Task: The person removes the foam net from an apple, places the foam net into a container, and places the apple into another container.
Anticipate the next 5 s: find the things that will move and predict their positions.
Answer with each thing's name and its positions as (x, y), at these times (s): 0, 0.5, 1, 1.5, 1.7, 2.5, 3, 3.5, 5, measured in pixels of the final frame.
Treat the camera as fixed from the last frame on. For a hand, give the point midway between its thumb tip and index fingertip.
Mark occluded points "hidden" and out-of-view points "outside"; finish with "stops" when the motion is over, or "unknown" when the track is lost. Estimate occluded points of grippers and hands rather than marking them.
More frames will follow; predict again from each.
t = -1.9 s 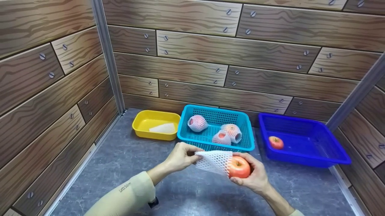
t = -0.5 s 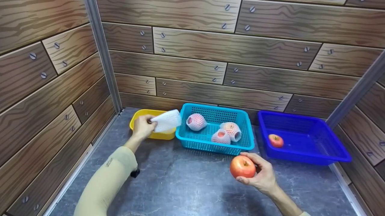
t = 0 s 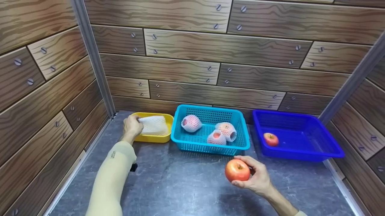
red apple: (237, 170) (237, 173) (235, 173) (234, 174) (235, 174) (246, 167) (266, 146) (287, 131) (286, 142)
left hand: (148, 124) (144, 124) (152, 129) (176, 133) (184, 136) (197, 144) stops
right hand: (238, 170) (238, 172) (235, 173) (234, 174) (235, 174) (246, 166) (266, 146) (288, 131) (288, 146)

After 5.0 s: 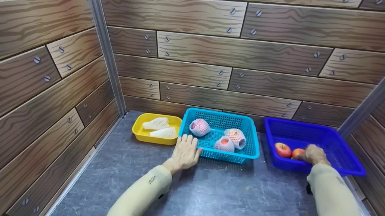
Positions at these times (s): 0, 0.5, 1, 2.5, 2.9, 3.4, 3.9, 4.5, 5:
red apple: (224, 144) (224, 144) (224, 144) (224, 144) (224, 144) (224, 144) (224, 144) (237, 146) (236, 146)
white foam net: (225, 146) (225, 146) (225, 146) (225, 146) (225, 146) (225, 146) (225, 146) (240, 148) (239, 148)
left hand: (204, 149) (204, 148) (204, 148) (209, 145) (219, 136) (221, 138) (228, 143) (237, 152) (238, 147)
right hand: (301, 158) (302, 153) (296, 151) (284, 156) stops

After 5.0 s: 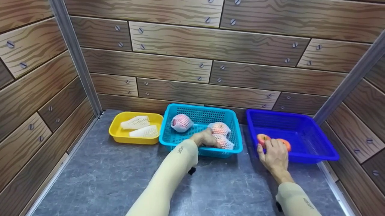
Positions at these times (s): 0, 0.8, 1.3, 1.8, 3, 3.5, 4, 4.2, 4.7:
red apple: (220, 141) (210, 131) (196, 153) (187, 183) (186, 190) (188, 184) (190, 175) (194, 174) (197, 176)
white foam net: (223, 142) (213, 132) (200, 154) (191, 182) (190, 189) (192, 182) (196, 173) (200, 172) (203, 173)
left hand: (222, 141) (220, 134) (206, 151) (197, 182) (195, 189) (197, 184) (202, 172) (207, 169) (210, 169)
right hand: (267, 148) (267, 148) (266, 149) (266, 150) (261, 148) (243, 161) (224, 174) stops

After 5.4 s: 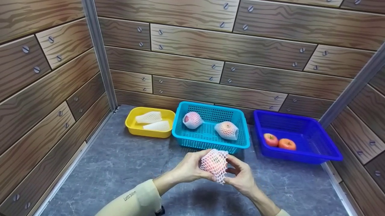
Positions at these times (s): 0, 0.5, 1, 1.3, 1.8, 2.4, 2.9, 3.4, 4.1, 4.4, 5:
red apple: (212, 163) (221, 169) (227, 170) (230, 169) (234, 172) (233, 175) (236, 178) (235, 179) (234, 178) (236, 177) (239, 173)
white foam net: (215, 164) (216, 166) (216, 167) (212, 167) (195, 149) (160, 117) (158, 118) (157, 118) (157, 117) (151, 119) (151, 119)
left hand: (223, 165) (224, 171) (218, 172) (212, 168) (193, 145) (159, 117) (154, 122) (152, 124) (153, 125) (154, 120) (169, 123)
right hand: (227, 168) (226, 169) (226, 171) (228, 169) (232, 171) (231, 174) (234, 176) (234, 178) (233, 178) (234, 177) (236, 172)

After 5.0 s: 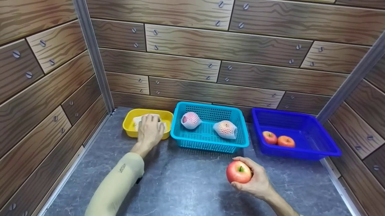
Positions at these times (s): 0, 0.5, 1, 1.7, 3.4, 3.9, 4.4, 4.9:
red apple: (239, 172) (241, 170) (257, 158) (289, 132) hidden (299, 145) (302, 145) (305, 146)
left hand: (168, 124) (191, 135) (201, 141) stops
right hand: (236, 172) (239, 169) (256, 157) (289, 133) unknown

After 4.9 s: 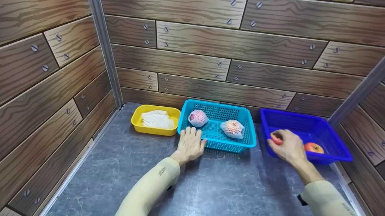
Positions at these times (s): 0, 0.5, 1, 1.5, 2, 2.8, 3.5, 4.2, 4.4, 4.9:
apple in white foam net: (233, 128) (233, 128) (233, 128) (233, 128) (233, 128) (233, 128) (233, 128) (236, 130) (236, 128) (237, 117)
left hand: (208, 140) (208, 140) (208, 140) (208, 133) (218, 122) (233, 111) (239, 125) (240, 132) (240, 130) (240, 120)

